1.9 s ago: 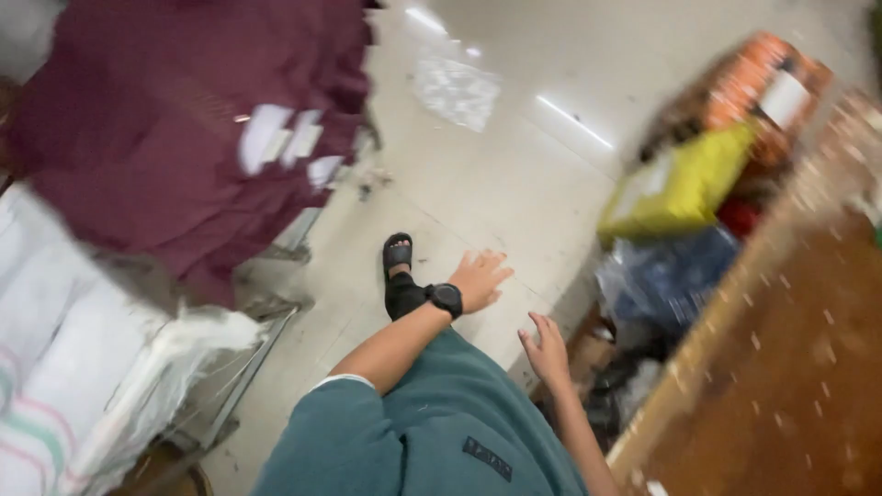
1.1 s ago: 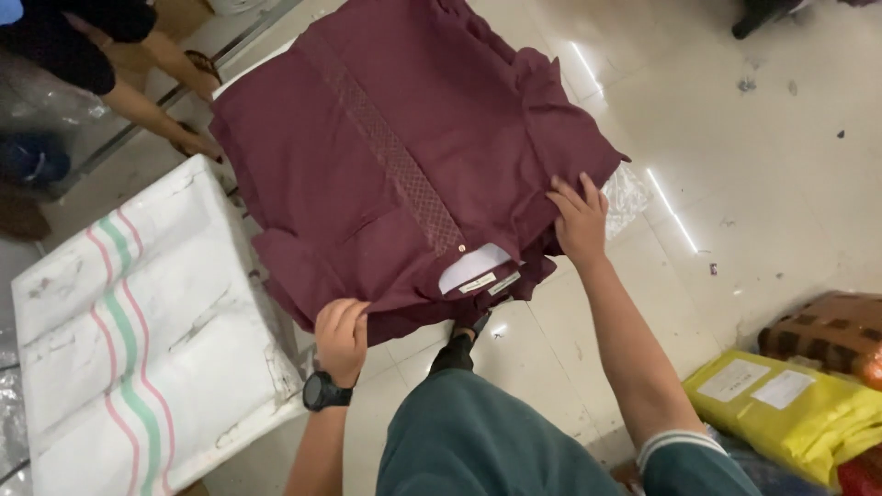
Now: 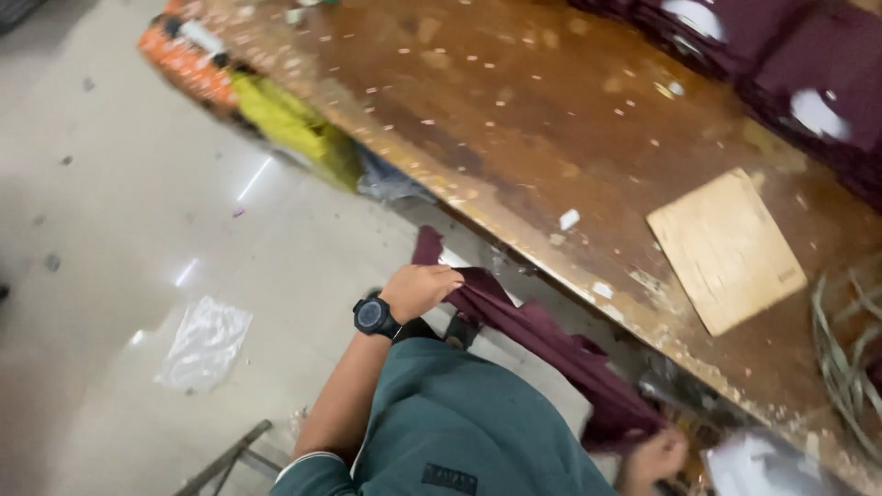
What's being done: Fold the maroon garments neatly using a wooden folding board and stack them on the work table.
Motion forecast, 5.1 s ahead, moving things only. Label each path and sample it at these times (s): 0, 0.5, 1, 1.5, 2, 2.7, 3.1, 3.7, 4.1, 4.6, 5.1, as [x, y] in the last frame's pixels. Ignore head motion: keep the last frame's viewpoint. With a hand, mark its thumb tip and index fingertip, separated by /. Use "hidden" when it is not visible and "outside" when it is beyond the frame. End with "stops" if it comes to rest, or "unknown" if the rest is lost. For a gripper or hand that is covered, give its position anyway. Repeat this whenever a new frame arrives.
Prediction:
maroon shirt: [531, 331] [602, 154] [555, 108] [595, 134] [594, 143] [578, 147] [571, 156] stops
wooden folding board: [726, 251] [726, 251] [726, 251] [726, 251] [726, 251] [726, 251] [726, 251] [726, 251] [748, 257] [816, 207] [468, 109]
left hand: [452, 283]/[456, 282] [436, 187]/[436, 188] [483, 73]/[488, 56] [513, 80]/[510, 55] [613, 103]/[620, 84] [612, 102]/[617, 83] [612, 102]/[618, 86] [615, 109]/[622, 89] [630, 145]/[643, 129] [434, 140]/[434, 119] [395, 99]/[389, 82]
right hand: [674, 428]/[664, 429] [692, 5]/outside [618, 164]/[638, 160] [629, 221]/[647, 212] [656, 89]/[668, 82] [629, 57]/[630, 54] [763, 90]/[760, 91] [776, 265]/[798, 278] [756, 273]/[783, 324] [850, 286]/[853, 289] [500, 143]/[522, 132]

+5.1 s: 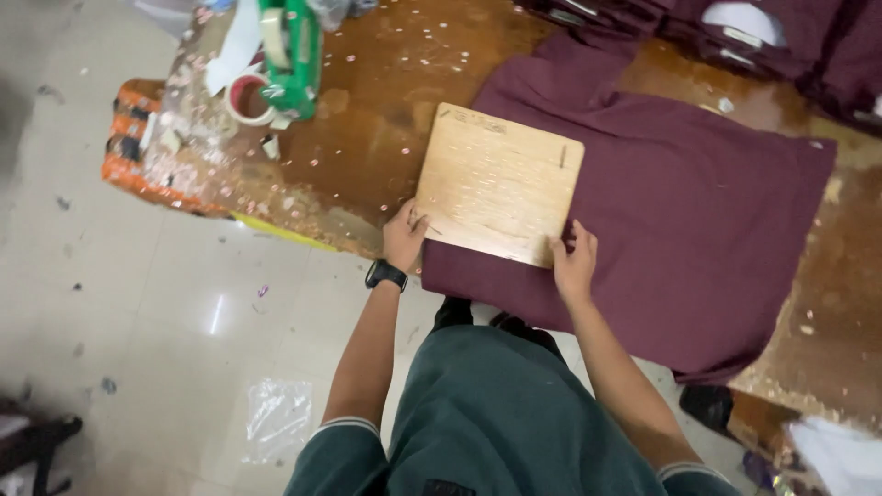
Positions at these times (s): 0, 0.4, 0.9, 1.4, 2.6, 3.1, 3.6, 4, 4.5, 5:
maroon shirt: [627, 220] [621, 214] [619, 230] [649, 225] [659, 180] [641, 197] [620, 222] [625, 223] [625, 223] [607, 214]
wooden folding board: [499, 185] [431, 176] stops
left hand: [428, 219]/[415, 199] [402, 253]/[398, 249] [455, 330]/[447, 315] [484, 221]/[469, 192] [563, 39]/[541, 23] [526, 130]/[505, 126] [569, 154]/[566, 128] [595, 231]/[597, 212] [643, 236]/[633, 209] [762, 323]/[753, 309]
right hand: [555, 243]/[576, 223] [753, 385]/[775, 399] [705, 394]/[679, 384] [809, 355]/[799, 354] [852, 168]/[870, 173] [817, 194]/[821, 183] [676, 242]/[689, 216] [673, 255]/[699, 234] [857, 249]/[877, 250] [794, 213]/[802, 192]

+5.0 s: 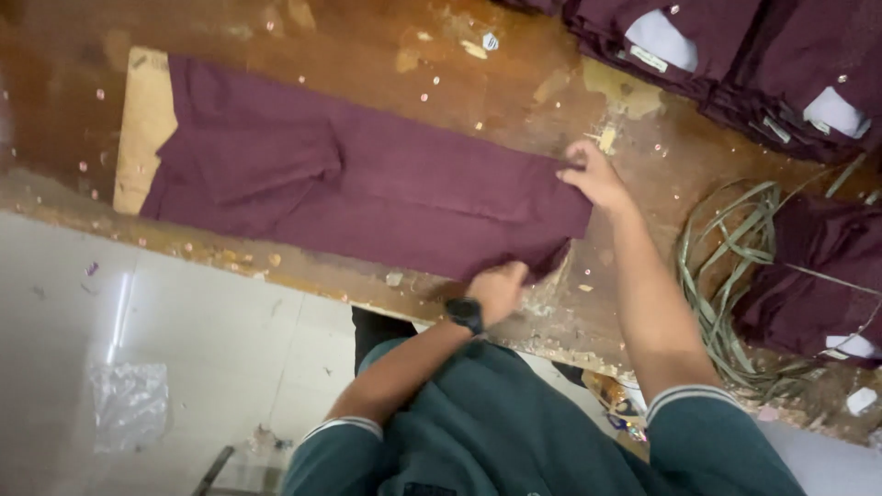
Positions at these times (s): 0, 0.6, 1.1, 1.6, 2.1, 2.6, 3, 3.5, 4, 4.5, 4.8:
maroon shirt: [369, 176] [322, 178] [262, 162] [214, 155] [160, 139] [239, 153] [237, 156] [257, 150] [238, 137] [234, 144] [236, 106]
wooden folding board: [143, 127] [143, 127] [143, 127] [143, 127] [213, 210] [305, 229] [295, 237] [327, 221] [470, 226] [466, 216] [466, 216]
left hand: [523, 291]/[517, 277] [424, 287]/[407, 262] [259, 215]/[258, 208] [138, 205]/[151, 217] [128, 260]/[127, 262] [210, 240]/[198, 238] [223, 248]/[204, 241] [180, 216]/[198, 220] [143, 175]/[146, 176] [149, 179]/[150, 176] [102, 73]/[110, 66]
right hand: [558, 175]/[567, 152] [481, 222]/[459, 210] [234, 155]/[233, 146] [170, 72]/[175, 42] [223, 101]/[218, 103] [283, 115]/[296, 104] [292, 124]/[304, 95] [349, 244]/[351, 248] [487, 270]/[502, 271] [264, 135]/[280, 126] [265, 93]/[277, 88]

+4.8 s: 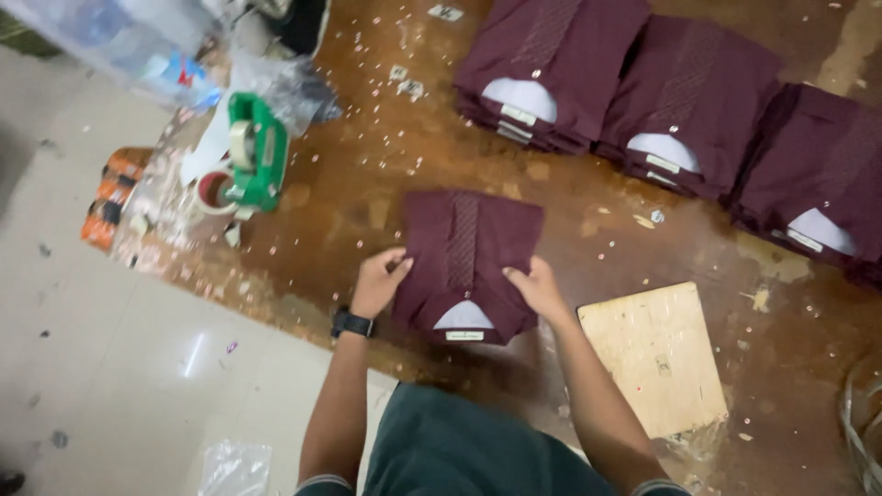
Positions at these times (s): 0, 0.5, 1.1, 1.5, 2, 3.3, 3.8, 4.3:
maroon shirt: [466, 265] [558, 33] [543, 51] stops
maroon shirt: hidden hidden hidden outside outside outside [534, 466] [674, 404]
left hand: [410, 257]/[408, 247] [484, 24]/[480, 10] [459, 269]/[449, 246] [411, 490]/[387, 473] outside outside outside [472, 400]/[470, 391]
right hand: [508, 266]/[510, 258] [602, 64]/[614, 49] [506, 312]/[505, 301] [403, 445]/[394, 431] outside [515, 470]/[506, 457] outside [800, 209]/[818, 209]

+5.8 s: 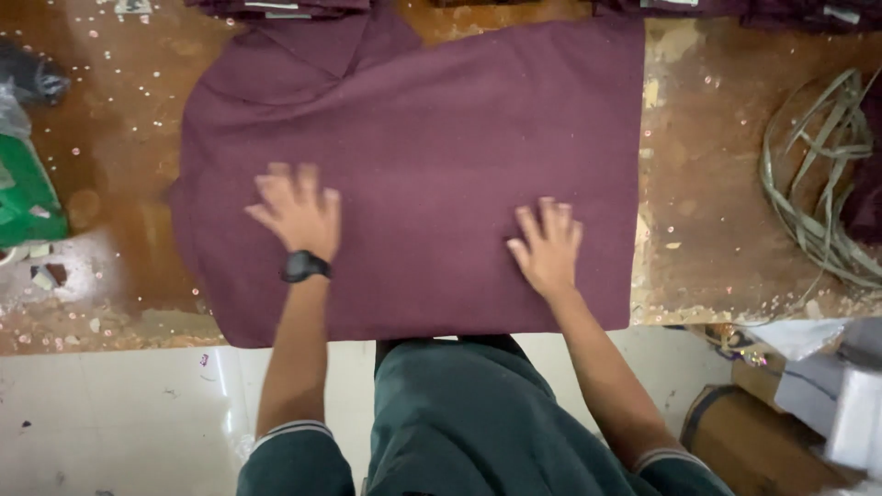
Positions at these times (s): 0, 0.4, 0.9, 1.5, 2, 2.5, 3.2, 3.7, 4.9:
maroon shirt: [420, 193] [419, 198] [419, 198] [419, 198] [419, 198] [431, 200] [437, 207] [419, 174] [417, 215]
wooden folding board: hidden hidden [679, 211] [360, 218] [266, 220] [192, 230] stops
left hand: [326, 193]/[305, 167] [410, 233]/[401, 206] [449, 269]/[455, 243] [185, 321]/[178, 302] [168, 295]/[157, 282] [269, 347]/[260, 327] [194, 264]/[170, 247] [346, 272]/[351, 241] [216, 255]/[220, 258]
right hand: [524, 238]/[535, 206] [643, 212]/[647, 208] [707, 219]/[714, 237] [382, 172]/[385, 158] [341, 260]/[335, 237] [542, 334]/[521, 326] [642, 287]/[645, 286] [412, 283]/[418, 254] [620, 228]/[624, 214]

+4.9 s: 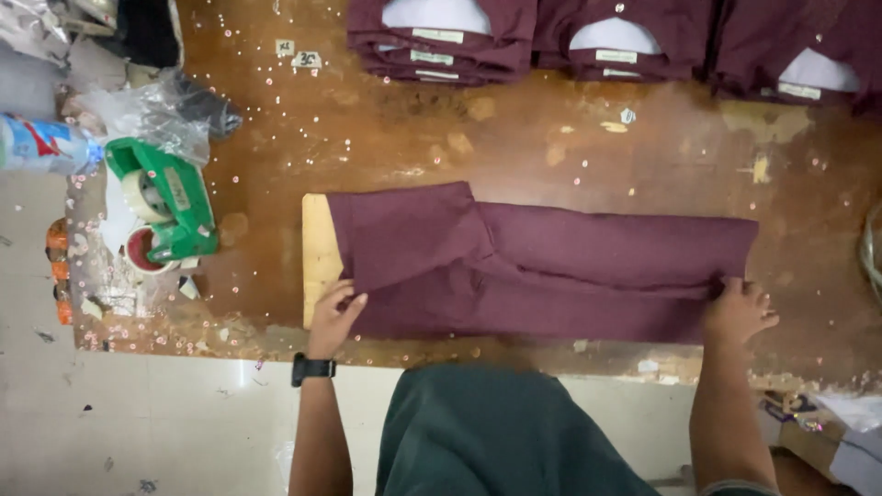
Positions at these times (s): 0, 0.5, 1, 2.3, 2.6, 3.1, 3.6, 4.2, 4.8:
maroon shirt: [537, 269] [528, 285] [543, 288] [478, 284] [468, 278] [411, 279] [353, 289] [395, 301] [424, 292]
wooden folding board: [321, 255] [321, 255] [321, 255] [321, 255] [321, 255] [321, 255] [321, 255] [471, 319] [503, 313]
left hand: [363, 292]/[359, 293] [363, 284]/[359, 286] [507, 291]/[502, 263] [562, 343]/[565, 341] [550, 350]/[535, 342] [478, 330]/[471, 318] [336, 336]/[335, 335] [395, 390]/[392, 388] [440, 361]/[429, 358]
right hand: [726, 297]/[728, 284] [484, 250]/[488, 230] [533, 255]/[534, 227] [591, 258]/[578, 239] [636, 295]/[609, 289] [449, 286]/[449, 277] [313, 235]/[314, 210] [455, 231]/[461, 234] [501, 244]/[503, 229]

